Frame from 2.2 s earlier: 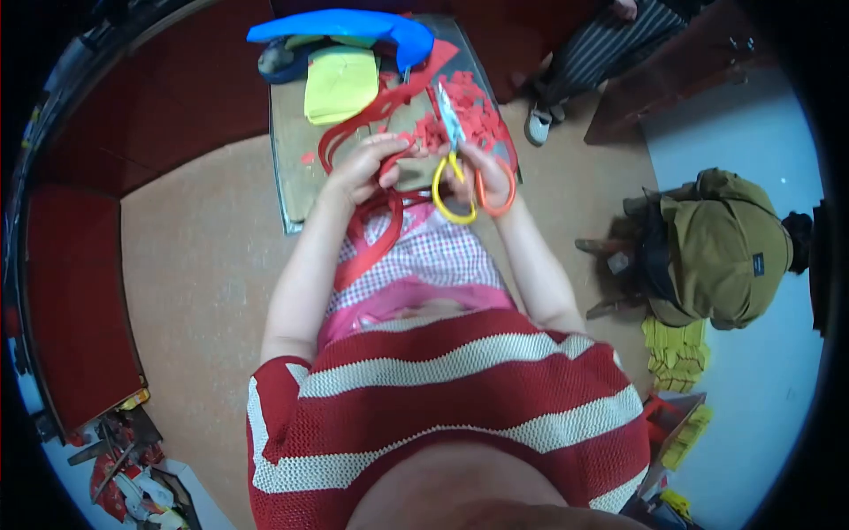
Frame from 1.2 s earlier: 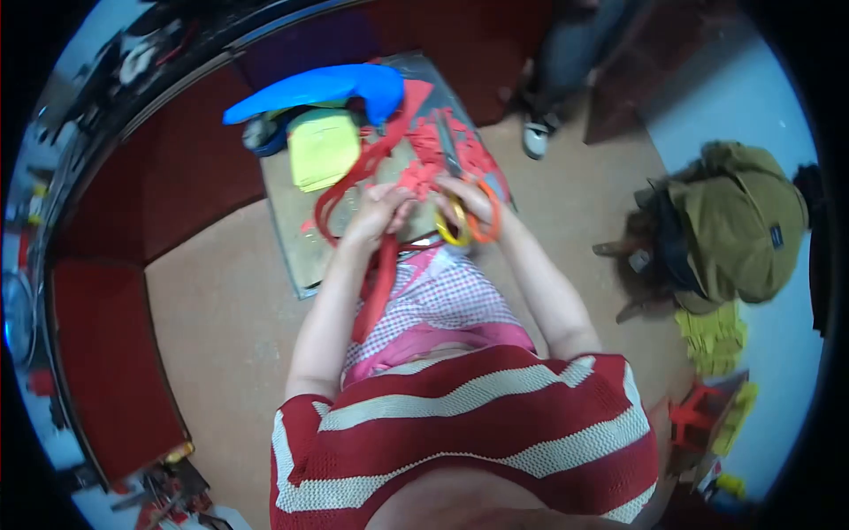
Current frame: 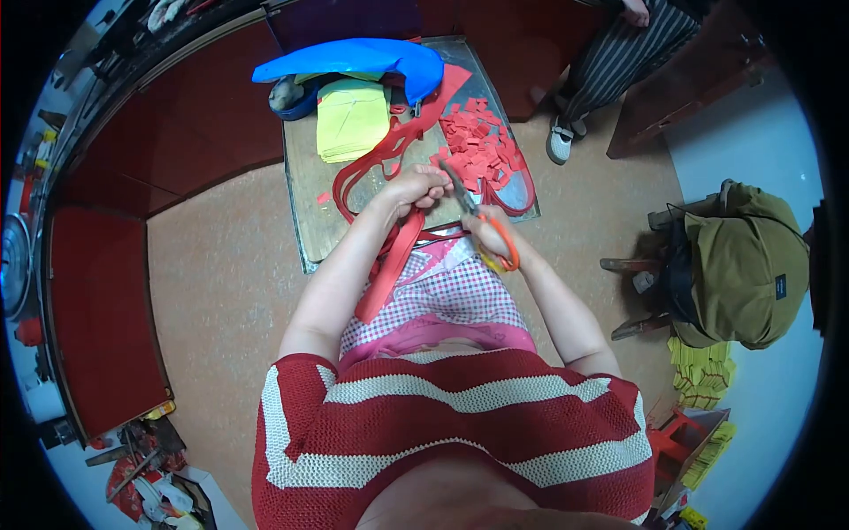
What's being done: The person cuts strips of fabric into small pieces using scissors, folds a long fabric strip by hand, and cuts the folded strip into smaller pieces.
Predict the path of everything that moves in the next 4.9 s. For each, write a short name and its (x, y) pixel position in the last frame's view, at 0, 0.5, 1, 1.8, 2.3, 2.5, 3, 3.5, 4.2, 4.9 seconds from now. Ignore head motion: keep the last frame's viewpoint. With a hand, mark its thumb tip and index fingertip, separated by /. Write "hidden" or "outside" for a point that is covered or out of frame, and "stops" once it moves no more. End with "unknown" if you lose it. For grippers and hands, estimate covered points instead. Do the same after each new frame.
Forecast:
scissors with orange and yellow handles: (475, 216) (485, 195) (495, 201) (477, 228) (471, 223) (465, 220) (482, 207) (481, 211) (481, 247) (476, 223)
folded red fabric strip: (402, 248) (398, 266) (397, 265) (401, 256) (405, 250) (405, 250) (400, 276) (399, 283) (384, 276) (402, 249)
left hand: (447, 179)/(451, 185) (458, 211)/(456, 210) (448, 199)/(453, 209) (454, 196)/(457, 204) (443, 186)/(447, 193) (443, 184)/(448, 192) (459, 212)/(459, 223) (449, 233)/(444, 242) (430, 205)/(436, 214) (453, 189)/(457, 197)
right hand: (465, 221)/(464, 223) (463, 210)/(463, 197) (475, 208)/(476, 203) (459, 238)/(471, 231) (457, 225)/(462, 235) (452, 225)/(454, 238) (461, 215)/(462, 203) (461, 220)/(463, 207) (465, 251)/(466, 243) (465, 230)/(467, 227)

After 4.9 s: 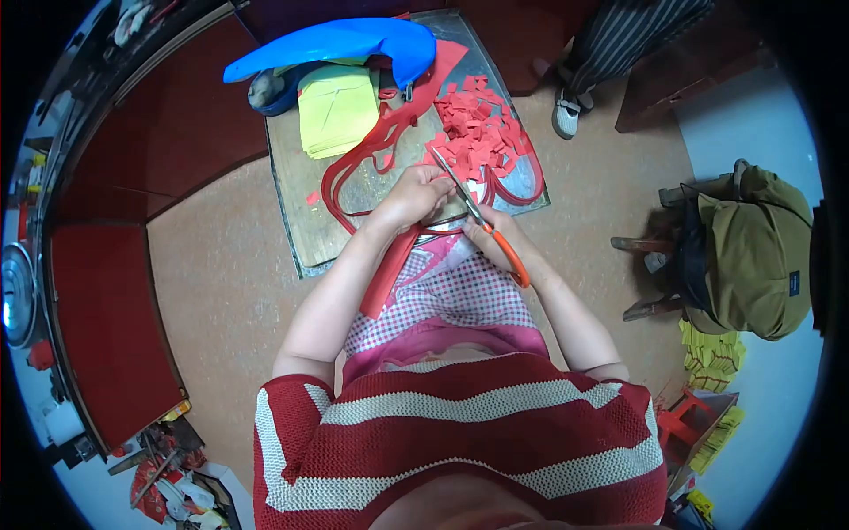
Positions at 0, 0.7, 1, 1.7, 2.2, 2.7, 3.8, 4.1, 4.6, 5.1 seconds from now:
scissors with orange and yellow handles: (479, 219) (496, 182) (489, 179) (488, 237) (484, 220) (480, 206) (486, 245) (481, 228) (470, 214) (498, 198)
folded red fabric strip: (399, 252) (406, 250) (405, 258) (407, 270) (413, 253) (421, 255) (402, 271) (408, 258) (421, 251) (401, 279)
left hand: (452, 183)/(456, 191) (456, 187)/(455, 190) (462, 195)/(458, 201) (454, 188)/(460, 201) (454, 182)/(459, 192) (445, 180)/(450, 190) (450, 203)/(456, 211) (451, 192)/(454, 200) (441, 185)/(444, 190) (451, 225)/(452, 236)
right hand: (468, 228)/(470, 223) (473, 188)/(473, 191) (468, 194)/(467, 178) (473, 250)/(473, 241) (472, 228)/(472, 231) (463, 212)/(464, 221) (465, 264)/(474, 239) (466, 239)/(468, 239) (455, 218)/(456, 227) (472, 214)/(475, 196)

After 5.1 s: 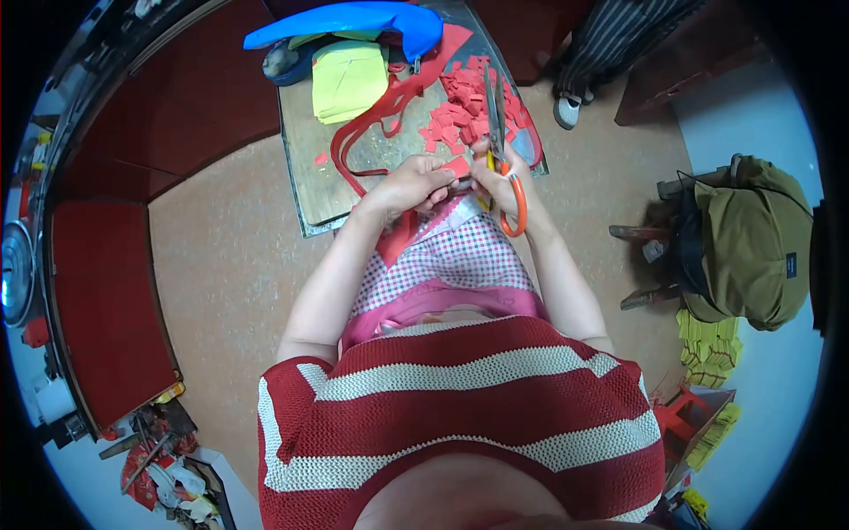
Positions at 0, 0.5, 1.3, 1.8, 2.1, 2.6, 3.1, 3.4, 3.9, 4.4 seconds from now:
scissors with orange and yellow handles: (499, 154) (483, 198) (473, 187) (502, 156) (492, 195) (482, 185) (485, 184) (481, 178) (498, 159) (497, 184)
folded red fabric strip: (405, 229) (403, 221) (417, 198) (407, 224) (406, 221) (405, 212) (412, 204) (415, 199) (423, 214) (411, 215)
left hand: (454, 178)/(455, 189) (455, 159)/(460, 170) (453, 138)/(457, 146) (468, 174)/(462, 181) (446, 152)/(453, 161) (458, 150)/(462, 159) (461, 148)/(467, 154) (456, 144)/(460, 151) (466, 166)/(461, 172) (444, 149)/(448, 159)
right hand: (474, 168)/(477, 152) (465, 214)/(470, 199) (458, 186)/(463, 200) (476, 166)/(479, 149) (476, 204)/(475, 198) (468, 186)/(466, 199) (466, 193)/(467, 192) (467, 187)/(468, 191) (474, 164)/(473, 163) (485, 191)/(481, 180)

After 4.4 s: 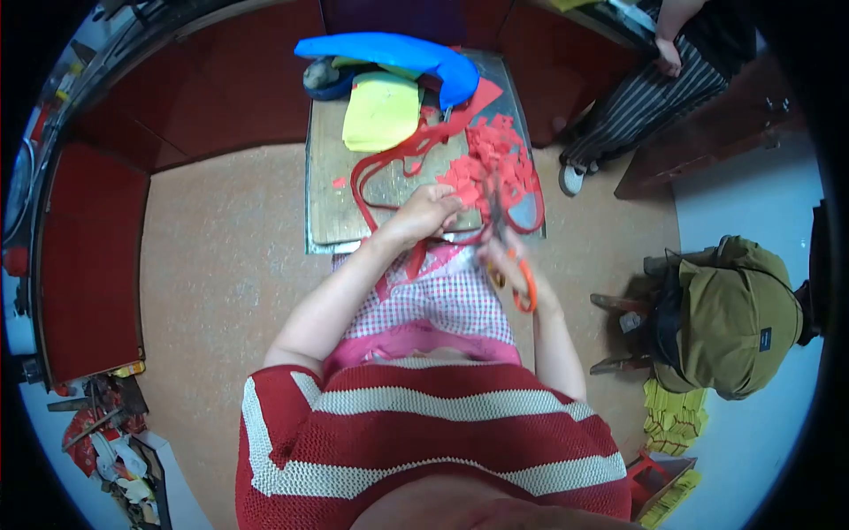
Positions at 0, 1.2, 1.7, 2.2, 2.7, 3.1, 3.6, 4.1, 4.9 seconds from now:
scissors with orange and yellow handles: (503, 242) (511, 216) (500, 244) (492, 244) (484, 229) (510, 219) (488, 256) (487, 240) (508, 214)
folded red fabric strip: (418, 256) (424, 262) (424, 250) (428, 250) (435, 237) (429, 261) (421, 254) (421, 246) (426, 256)
left hand: (461, 201)/(463, 211) (483, 222)/(475, 228) (464, 193)/(468, 204) (478, 207)/(477, 219) (472, 187)/(472, 195) (484, 226)/(478, 233) (469, 207)/(471, 217) (476, 204)/(475, 212) (476, 227)/(470, 233)
right hand: (491, 248)/(487, 236) (487, 218)/(490, 206) (488, 250)/(486, 251) (477, 256)/(477, 246) (471, 227)/(468, 242) (486, 224)/(490, 210) (475, 266)/(474, 254) (474, 243)/(475, 251) (482, 223)/(487, 209)

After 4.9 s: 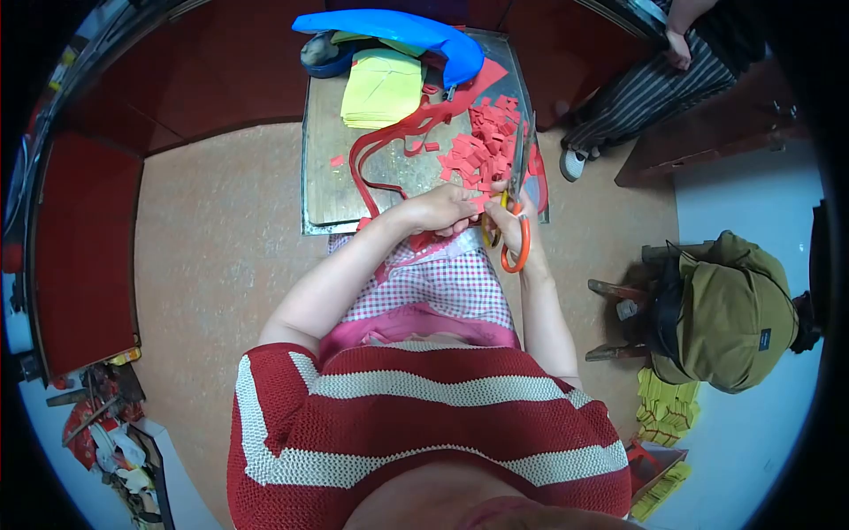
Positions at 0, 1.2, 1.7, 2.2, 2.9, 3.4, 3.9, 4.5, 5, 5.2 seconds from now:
scissors with orange and yellow handles: (513, 197) (492, 217) (491, 218) (521, 206) (490, 229) (485, 216) (487, 230) (492, 210) (493, 138) (496, 141)
folded red fabric strip: (427, 238) (432, 226) (435, 218) (433, 235) (427, 232) (437, 214) (462, 336) hidden hidden hidden
long red fabric strip: (359, 154) (359, 154) (359, 154) (359, 154) (359, 154) (359, 154) (359, 154) (389, 197) (416, 189) (412, 203)
left hand: (480, 209)/(473, 216) (476, 181)/(477, 190) (464, 165)/(469, 171) (475, 203)/(474, 212) (474, 192)/(474, 201) (470, 169)/(472, 175) (479, 353)/(472, 355) (401, 142)/(407, 147) (456, 129)/(455, 138) (464, 158)/(459, 158)
right hand: (486, 206)/(491, 191) (477, 217)/(477, 221) (478, 218)/(478, 229) (497, 212)/(500, 201) (469, 240)/(477, 228) (472, 222)/(474, 233) (473, 235)/(475, 244) (474, 226)/(472, 216) (468, 146)/(471, 132) (471, 151)/(472, 134)

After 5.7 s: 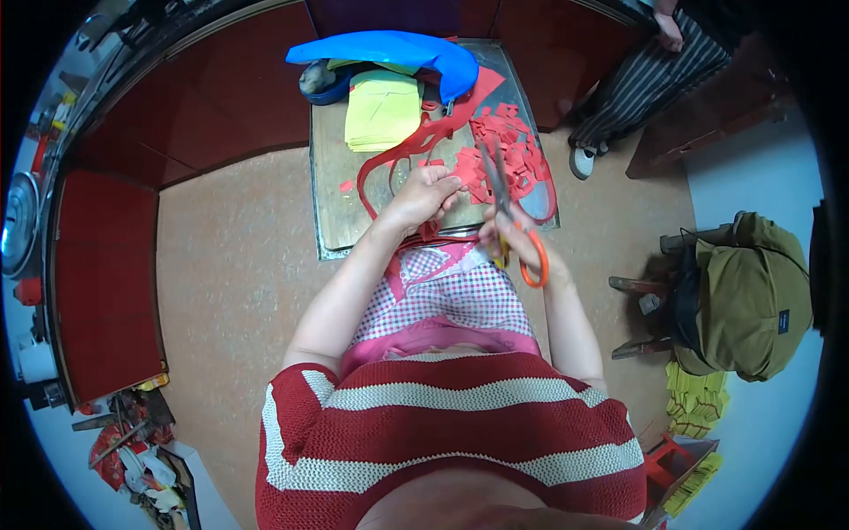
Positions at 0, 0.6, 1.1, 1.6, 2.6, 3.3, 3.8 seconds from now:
scissors with orange and yellow handles: (507, 212) (501, 227) (513, 211) (528, 223) (502, 226) (515, 232) (504, 227)
long red fabric strip: (427, 231) (434, 233) (442, 237) (438, 240) (445, 232) (440, 236) (443, 230)
left hand: (460, 180)/(465, 190) (485, 188)/(485, 199) (484, 197)/(482, 199) (482, 198)/(487, 207) (475, 181)/(481, 190) (482, 187)/(485, 198) (484, 187)/(488, 196)
right hand: (495, 219)/(488, 218) (488, 229)/(487, 236) (498, 215)/(496, 219) (510, 224)/(507, 218) (490, 230)/(486, 235) (506, 237)/(497, 235) (494, 225)/(497, 243)

